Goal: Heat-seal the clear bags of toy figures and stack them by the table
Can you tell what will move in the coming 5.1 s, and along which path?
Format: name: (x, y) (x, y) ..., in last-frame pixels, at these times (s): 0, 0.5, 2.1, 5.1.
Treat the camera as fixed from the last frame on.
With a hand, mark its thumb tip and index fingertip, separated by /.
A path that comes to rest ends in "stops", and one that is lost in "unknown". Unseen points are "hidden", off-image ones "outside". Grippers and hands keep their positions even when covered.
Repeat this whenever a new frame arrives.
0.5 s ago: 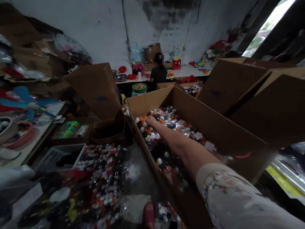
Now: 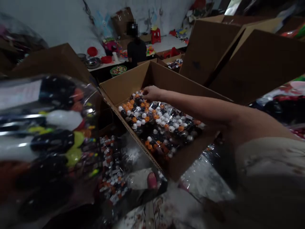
clear bag of toy figures: (137, 108) hidden (165, 99) hidden
right hand: (143, 99)/(143, 98) (206, 100)/(205, 103) (203, 115)/(202, 113) outside

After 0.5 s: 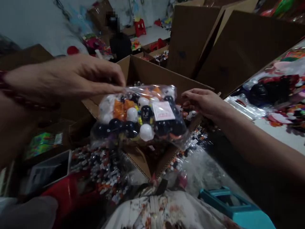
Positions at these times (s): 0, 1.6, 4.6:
right hand: (183, 93)/(183, 96) (182, 108)/(181, 107) outside

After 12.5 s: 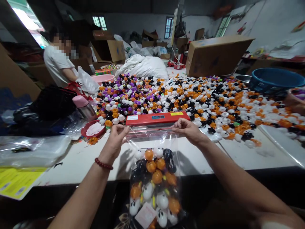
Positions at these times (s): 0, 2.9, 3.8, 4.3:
clear bag of toy figures: (153, 181) (166, 152) stops
left hand: (130, 126)/(126, 129) (145, 132)/(142, 133) (143, 128)/(142, 127) (145, 127)/(143, 127)
right hand: (172, 130)/(181, 128) (177, 124)/(178, 124) (168, 128)/(169, 128) (168, 127)/(168, 128)

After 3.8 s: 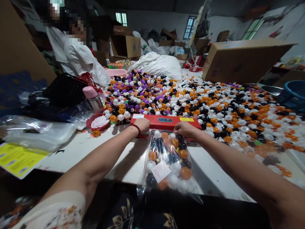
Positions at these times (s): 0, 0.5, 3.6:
clear bag of toy figures: (168, 162) (168, 161) outside
left hand: (148, 130)/(146, 127) (150, 129)/(148, 129) outside

